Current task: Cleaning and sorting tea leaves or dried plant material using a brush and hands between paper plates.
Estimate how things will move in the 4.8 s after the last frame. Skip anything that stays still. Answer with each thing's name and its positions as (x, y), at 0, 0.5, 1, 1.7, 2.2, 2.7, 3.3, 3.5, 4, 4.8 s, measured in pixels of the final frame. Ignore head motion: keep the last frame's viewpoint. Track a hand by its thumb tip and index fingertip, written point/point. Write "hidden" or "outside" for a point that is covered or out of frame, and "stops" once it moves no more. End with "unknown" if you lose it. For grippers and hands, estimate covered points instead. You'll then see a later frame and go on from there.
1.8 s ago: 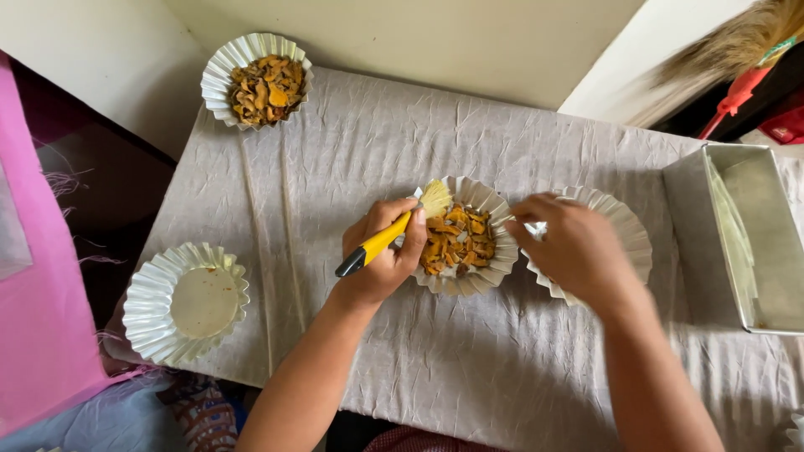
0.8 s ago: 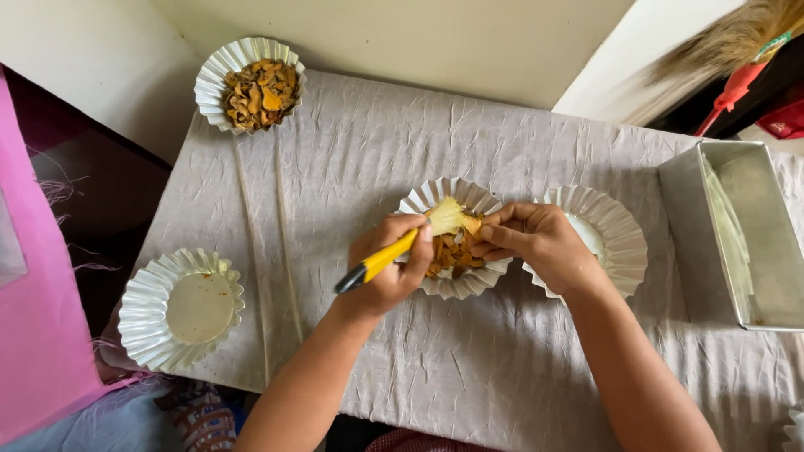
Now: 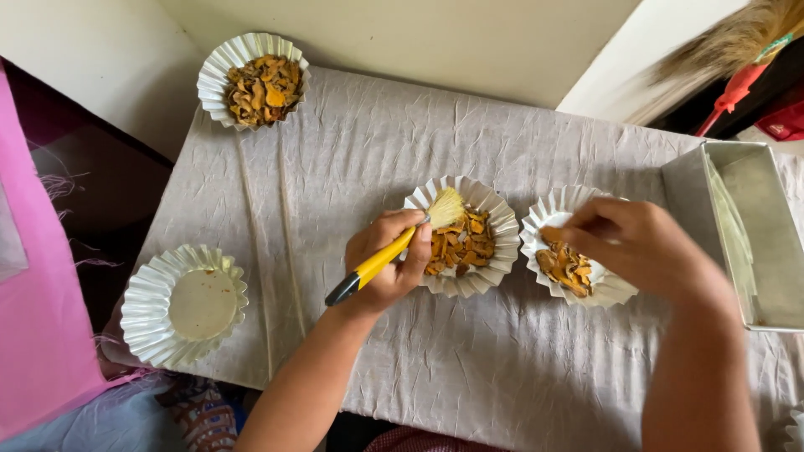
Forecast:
yellow-handled brush: (397, 246) (393, 241) (395, 242) (394, 237) (388, 231) (430, 260) (396, 243) (393, 239) stops
left hand: (428, 234)/(420, 218) (427, 224)/(418, 212) (430, 229)/(421, 217) (422, 226)/(416, 209) (421, 219)/(411, 206) (452, 250)/(451, 240) (425, 231)/(418, 214) (422, 224)/(416, 211) stops
right hand: (566, 240)/(565, 244) (462, 246)/(456, 242) (467, 245)/(469, 243) (572, 245)/(579, 256) (463, 234)/(465, 229) (492, 234)/(490, 239) (595, 254)/(604, 271) (539, 236)/(544, 227) (455, 220)/(468, 216) (463, 211)/(469, 211)

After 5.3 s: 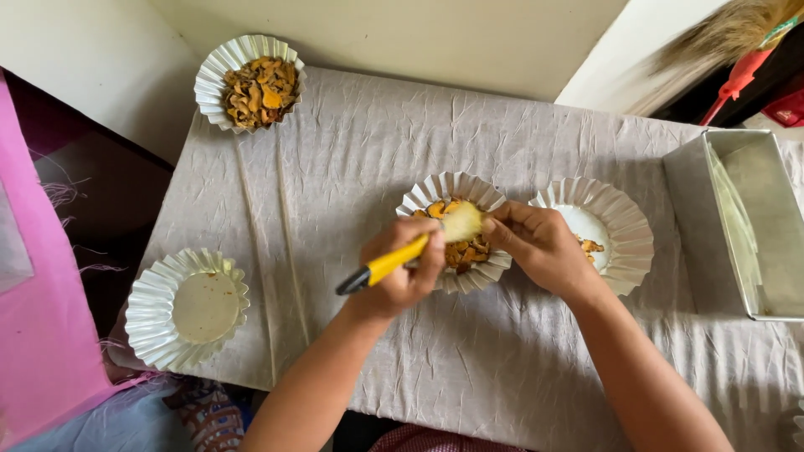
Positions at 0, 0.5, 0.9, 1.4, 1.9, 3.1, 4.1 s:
yellow-handled brush: (411, 250) (382, 231) (379, 228) (380, 227) (409, 246) (395, 235) (375, 222)
dried orange slice: hidden (457, 210) (457, 210) (463, 212) (483, 213) (570, 234) (570, 234)
left hand: (438, 241)/(438, 232) (414, 221)/(408, 206) (408, 212)/(402, 199) (410, 214)/(403, 203) (438, 237)/(437, 227) (426, 222)/(421, 213) (410, 215)/(409, 207)
right hand: (481, 225)/(478, 235) (568, 232)/(577, 243) (470, 209)/(464, 207) (470, 217)/(471, 209) (497, 215)/(496, 211) (463, 231)/(468, 229) (477, 225)/(459, 226)

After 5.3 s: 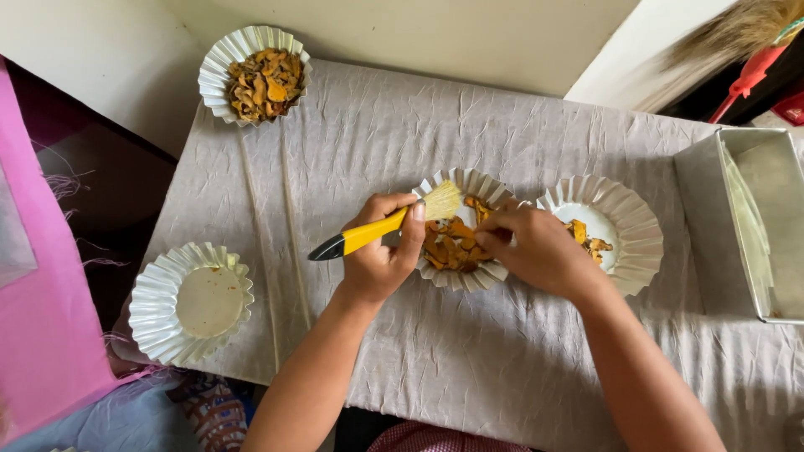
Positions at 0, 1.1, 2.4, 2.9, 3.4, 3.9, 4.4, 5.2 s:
yellow-handled brush: (387, 225) (405, 209) (400, 228) (393, 224) (432, 252) (411, 230) (380, 223) (384, 225)
left hand: (420, 212)/(415, 202) (432, 201)/(425, 187) (432, 219)/(428, 206) (424, 209)/(419, 198) (460, 240)/(458, 228) (441, 221)/(439, 214) (413, 206)/(409, 197) (418, 209)/(411, 201)
right hand: (479, 241)/(481, 241) (505, 224)/(513, 216) (575, 230)/(593, 243) (458, 246)/(454, 237) (492, 219)/(490, 207) (545, 209)/(541, 201) (464, 247)/(467, 237) (449, 244)/(451, 244)

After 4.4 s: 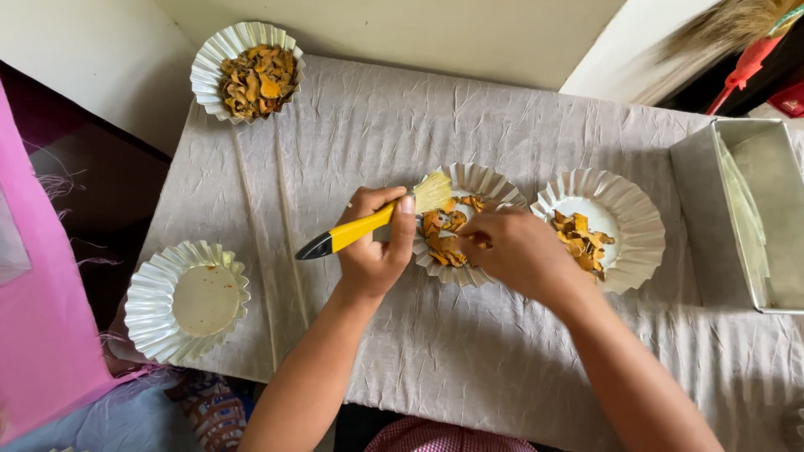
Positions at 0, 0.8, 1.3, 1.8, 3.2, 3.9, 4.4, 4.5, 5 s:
yellow-handled brush: (376, 220) (380, 222) (398, 246) (409, 230) (409, 244) (373, 227) (382, 226) (384, 229) (411, 250)
left hand: (409, 202)/(405, 193) (413, 205)/(407, 197) (436, 233)/(436, 223) (437, 221)/(432, 209) (443, 229)/(442, 218) (409, 215)/(406, 203) (418, 212)/(413, 204) (419, 215)/(416, 208) (445, 234)/(443, 224)
right hand: (461, 243)/(464, 233) (446, 240)/(448, 241) (492, 227)/(487, 227) (584, 231)/(594, 245) (495, 212)/(493, 207) (573, 218)/(571, 207) (465, 241)/(469, 238) (467, 237)/(471, 230) (487, 212)/(488, 213)

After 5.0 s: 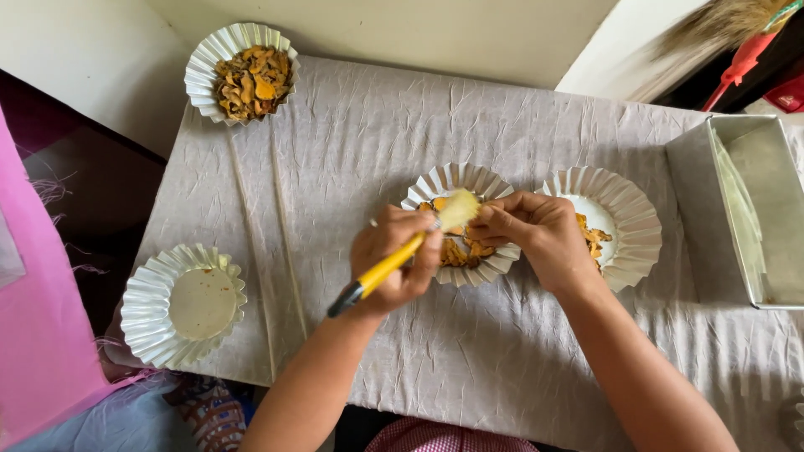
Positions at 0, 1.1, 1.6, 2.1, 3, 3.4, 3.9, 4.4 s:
yellow-handled brush: (406, 252) (393, 224) (389, 238) (388, 227) (387, 243) (413, 250) (402, 242) (397, 239)
left hand: (440, 236)/(437, 226) (421, 211)/(413, 201) (434, 229)/(431, 216) (421, 216)/(418, 205) (424, 226)/(419, 212) (444, 236)/(443, 228) (430, 225)/(429, 221) (426, 222)/(423, 217)
right hand: (482, 212)/(483, 213) (454, 257)/(461, 247) (483, 224)/(477, 217) (566, 247)/(584, 240) (469, 220)/(469, 205) (481, 214)/(487, 186) (571, 227)/(573, 219) (454, 253)/(459, 244)

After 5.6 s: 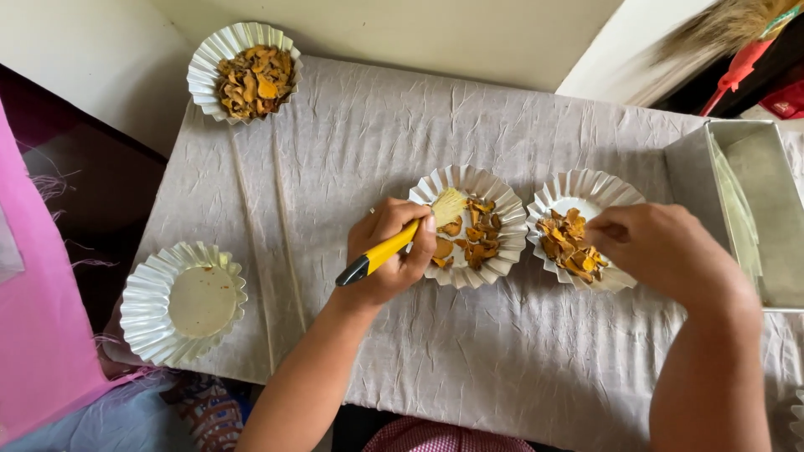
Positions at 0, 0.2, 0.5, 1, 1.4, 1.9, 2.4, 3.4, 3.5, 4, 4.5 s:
yellow-handled brush: (402, 239) (400, 240) (396, 239) (416, 267) (418, 263) (392, 234) (393, 232) (393, 230) (400, 230) (378, 222) (397, 233)
left hand: (431, 223)/(426, 214) (429, 223)/(426, 216) (428, 222)/(423, 214) (447, 252)/(447, 243) (445, 245)/(447, 240) (421, 216)/(416, 207) (423, 212)/(416, 206) (424, 216)/(420, 205) (425, 216)/(422, 204) (409, 205)/(401, 193) (426, 218)/(421, 207)
right hand: (586, 232)/(587, 230) (515, 233)/(517, 220) (445, 256)/(442, 249) (495, 233)/(488, 237) (498, 236)/(491, 233) (562, 246)/(572, 241) (470, 222)/(486, 222) (566, 247)/(583, 255) (556, 245)/(582, 252) (430, 221)/(444, 207) (474, 232)/(475, 226)

